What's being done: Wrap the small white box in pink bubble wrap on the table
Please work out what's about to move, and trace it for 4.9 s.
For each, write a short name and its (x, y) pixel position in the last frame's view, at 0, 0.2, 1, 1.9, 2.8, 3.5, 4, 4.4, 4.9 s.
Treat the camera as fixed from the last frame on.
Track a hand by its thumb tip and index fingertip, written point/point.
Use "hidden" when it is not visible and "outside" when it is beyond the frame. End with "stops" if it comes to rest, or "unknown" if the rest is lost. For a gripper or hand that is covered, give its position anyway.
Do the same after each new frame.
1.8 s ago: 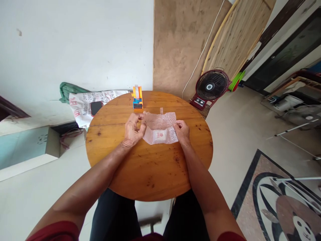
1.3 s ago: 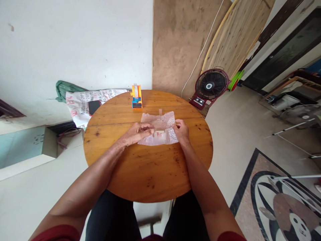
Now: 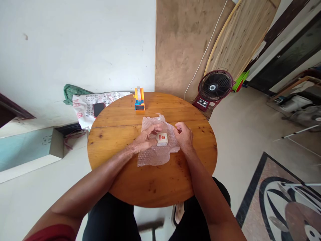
small white box: (162, 139) (162, 139) (162, 139) (166, 132) (185, 127) stops
pink bubble wrap sheet: (157, 142) (158, 141) (156, 141) (154, 139) stops
left hand: (159, 141)/(162, 126) (157, 143)/(162, 124) (155, 143)/(160, 119) (163, 149)/(161, 122) unknown
right hand: (175, 128)/(175, 127) (175, 128)/(174, 127) (168, 132)/(165, 134) (169, 137)/(168, 128) (143, 141)/(140, 139) (163, 141)/(163, 126) (166, 143)/(165, 126) (167, 142)/(166, 127) (169, 134)/(167, 123)

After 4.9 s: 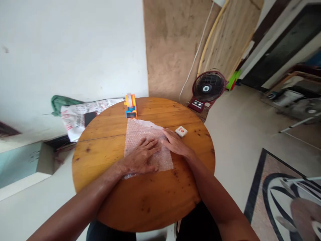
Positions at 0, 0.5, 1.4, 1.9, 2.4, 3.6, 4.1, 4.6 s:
small white box: (181, 131) (181, 131) (179, 132) (179, 127) (140, 148) (148, 142) stops
left hand: (156, 171)/(161, 147) (157, 172)/(162, 148) (157, 172)/(162, 149) (157, 171)/(162, 149) (157, 170)/(160, 152) (136, 144)/(143, 141) stops
right hand: (162, 142)/(160, 130) (162, 139)/(161, 130) (174, 135)/(179, 123) (175, 130)/(176, 122) (137, 153)/(134, 143) (153, 148)/(148, 140) (153, 147)/(146, 137) (153, 148)/(147, 140)

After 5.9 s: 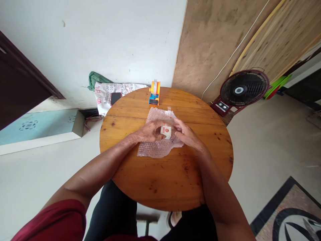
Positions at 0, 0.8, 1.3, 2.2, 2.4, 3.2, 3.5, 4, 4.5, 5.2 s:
small white box: (166, 132) (166, 133) (169, 135) (171, 136) (171, 136) (171, 136) (171, 136) (171, 136) (171, 136) hidden
pink bubble wrap sheet: (160, 136) (161, 136) (164, 135) (171, 127) (170, 127) (169, 129) (169, 129) (166, 129) stops
left hand: (165, 138)/(172, 128) (164, 138)/(169, 130) (167, 135)/(166, 127) (164, 128)/(163, 129) (167, 129)/(163, 129) (170, 134)/(162, 132) (169, 133)/(164, 129) (169, 133)/(166, 129) (168, 133)/(166, 128) (155, 135)/(155, 132)
right hand: (175, 133)/(172, 118) (176, 132)/(171, 120) (177, 126)/(174, 120) (182, 121)/(174, 120) (177, 127)/(174, 123) (175, 131)/(177, 134) (175, 132)/(177, 133) (176, 131)/(174, 130) (173, 133)/(168, 135) (169, 136)/(168, 135)

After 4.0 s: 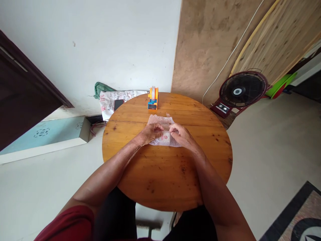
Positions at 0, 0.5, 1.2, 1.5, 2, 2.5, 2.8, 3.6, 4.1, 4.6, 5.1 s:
pink bubble wrap sheet: (163, 131) (162, 131) (161, 132) (160, 132) (162, 132) (165, 131) (167, 133) (170, 133) stops
left hand: (165, 135)/(163, 132) (165, 135)/(163, 131) (153, 138)/(154, 135) (152, 137)/(145, 130) (162, 138)/(153, 138) (163, 133)/(158, 134) (166, 133)/(162, 133) (163, 138)/(166, 137) (164, 139)/(168, 137) (164, 139)/(169, 138) (165, 140)/(170, 137)
right hand: (173, 133)/(170, 132) (169, 135)/(164, 138) (166, 138)/(165, 137) (166, 138)/(165, 137) (165, 138)/(165, 137) (165, 138)/(164, 136) (166, 138)/(164, 137) (172, 135)/(168, 132) (176, 136)/(177, 133) (175, 136)/(180, 138) (174, 135)/(177, 136)

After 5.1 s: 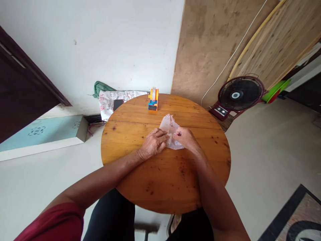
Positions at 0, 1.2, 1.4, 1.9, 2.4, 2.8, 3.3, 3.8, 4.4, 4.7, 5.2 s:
left hand: (164, 141)/(170, 138) (164, 140)/(163, 140) (167, 139)/(163, 142) (167, 141)/(164, 141) (165, 142)/(164, 143) stops
right hand: (174, 136)/(176, 137) (170, 134)/(169, 128) (171, 134)/(169, 128) (170, 138)/(166, 127) (170, 138)/(166, 126) (170, 139)/(165, 127) (173, 136)/(169, 126) (173, 135)/(171, 136) (169, 134)/(168, 137) stops

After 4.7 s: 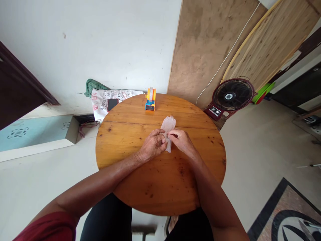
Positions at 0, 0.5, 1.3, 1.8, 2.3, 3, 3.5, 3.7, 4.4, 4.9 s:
pink bubble wrap sheet: (168, 133) (168, 132) (168, 132) (167, 133) (167, 133) (168, 133) (165, 137) (166, 141) (163, 146) (163, 146)
left hand: (165, 143)/(163, 145) (165, 143)/(164, 145) (165, 144)/(169, 140) (166, 144)/(168, 140) (165, 144)/(167, 141) (165, 144)/(167, 139) (164, 143)/(162, 127) (164, 143)/(164, 133) (159, 147)/(164, 143) (152, 152)/(161, 140)
right hand: (168, 135)/(168, 140) (169, 134)/(167, 139) (174, 127)/(176, 122) (167, 125)/(169, 125) unknown

